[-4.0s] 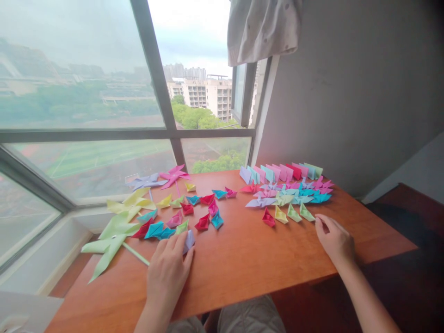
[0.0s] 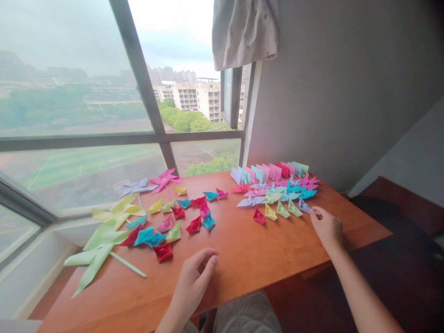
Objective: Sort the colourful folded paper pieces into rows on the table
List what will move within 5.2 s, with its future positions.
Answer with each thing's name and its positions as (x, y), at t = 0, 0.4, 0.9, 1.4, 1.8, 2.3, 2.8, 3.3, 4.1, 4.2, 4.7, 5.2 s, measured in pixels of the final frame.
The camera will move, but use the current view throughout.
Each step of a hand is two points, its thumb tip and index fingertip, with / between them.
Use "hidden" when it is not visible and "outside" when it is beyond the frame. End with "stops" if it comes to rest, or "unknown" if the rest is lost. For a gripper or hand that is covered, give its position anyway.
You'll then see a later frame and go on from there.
dark red paper boat: (163, 253) (163, 253) (165, 251) (205, 258) (225, 257) (310, 204) (314, 204) stops
crimson paper boat: (194, 226) (194, 226) (194, 226) (194, 226) (194, 226) (194, 226) (194, 226) (194, 226) (194, 226) (194, 226) (193, 226) (214, 243)
left hand: (217, 258)/(219, 257) (187, 261)/(189, 255) (168, 261)/(168, 258) (191, 267)/(199, 263) (212, 258)/(220, 256) (209, 260)/(216, 256) (210, 259)/(216, 256) (211, 259)/(216, 256) (200, 244)/(203, 240) (192, 238)/(195, 233) (188, 235)/(191, 234) (199, 251)/(206, 250)
right hand: (313, 212)/(311, 210) (314, 212)/(313, 209) (315, 212)/(314, 210) (262, 242)/(257, 237) (236, 259)/(231, 258) (320, 211)/(319, 209) (323, 208)/(322, 208) (322, 208)/(321, 207) (303, 216)/(301, 211) (289, 222)/(285, 218) (271, 230)/(267, 227) (253, 240)/(249, 236)

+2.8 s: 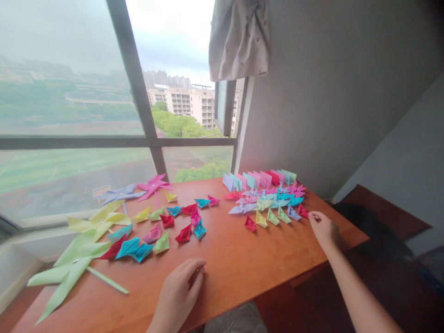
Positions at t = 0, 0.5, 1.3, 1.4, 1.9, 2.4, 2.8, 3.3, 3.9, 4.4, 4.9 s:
crimson paper boat: (184, 235) (184, 235) (184, 235) (184, 235) (183, 236) (205, 253) (217, 271) (271, 223) (312, 211) (310, 210) (308, 209)
left hand: (200, 271)/(207, 267) (201, 270)/(207, 267) (190, 255)/(194, 250) (182, 248)/(185, 243) (178, 245)/(181, 244) (189, 263)/(197, 261) (202, 274)/(211, 276) (194, 266)/(198, 256) stops
right hand: (310, 215)/(310, 215) (309, 215)/(309, 214) (292, 224)/(290, 219) (279, 230)/(276, 225) (263, 238)/(258, 235) (245, 249)/(240, 244) (228, 264)/(223, 264) (284, 230)/(283, 228) (320, 215)/(319, 214) (320, 215)/(318, 213) (315, 214)/(312, 208)

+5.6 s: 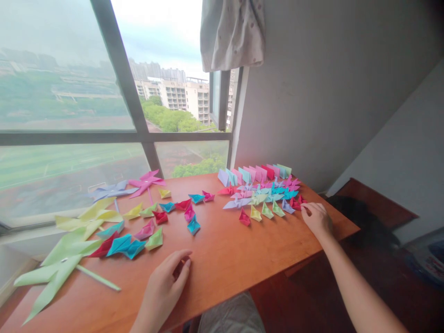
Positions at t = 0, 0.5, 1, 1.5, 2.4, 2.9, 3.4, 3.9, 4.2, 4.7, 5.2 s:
blue paper boat: (194, 226) (194, 226) (194, 226) (194, 226) (194, 226) (194, 226) (194, 226) (194, 226) (194, 226) (201, 241) (208, 259)
left hand: (189, 262)/(192, 256) (189, 262)/(192, 256) (189, 262)/(192, 256) (189, 262)/(192, 257) (190, 262)/(193, 257) (190, 262)/(192, 257) (190, 262)/(193, 257) (182, 254)/(185, 249) (191, 239)/(193, 233) (188, 247)/(195, 245) (193, 262)/(201, 262)
right hand: (303, 208)/(301, 206) (303, 208)/(301, 207) (312, 207)/(312, 202) (312, 207)/(310, 205) (311, 206)/(312, 203) (308, 206)/(308, 203) (312, 207)/(311, 204) (303, 212)/(300, 206) (258, 240)/(252, 236) (238, 253)/(231, 250) (221, 257)/(215, 258)

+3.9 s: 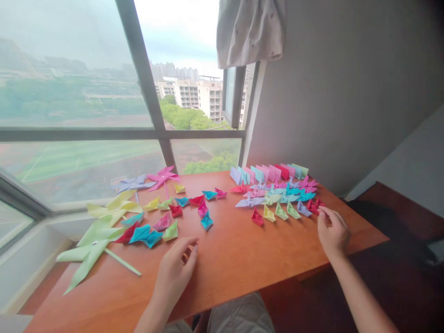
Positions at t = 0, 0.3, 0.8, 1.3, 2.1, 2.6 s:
blue paper boat: (207, 222) (207, 222) (214, 236) (220, 254) (334, 202) (331, 202)
left hand: (197, 246)/(199, 242) (204, 233)/(206, 227) (202, 240)/(209, 239) (206, 256)/(215, 256) (209, 253)/(213, 251) (209, 253)/(212, 252)
right hand: (322, 214)/(318, 208) (272, 240)/(266, 235) (251, 251)/(244, 247) (233, 253)/(228, 254) (344, 206)/(342, 205) (340, 207)/(338, 206)

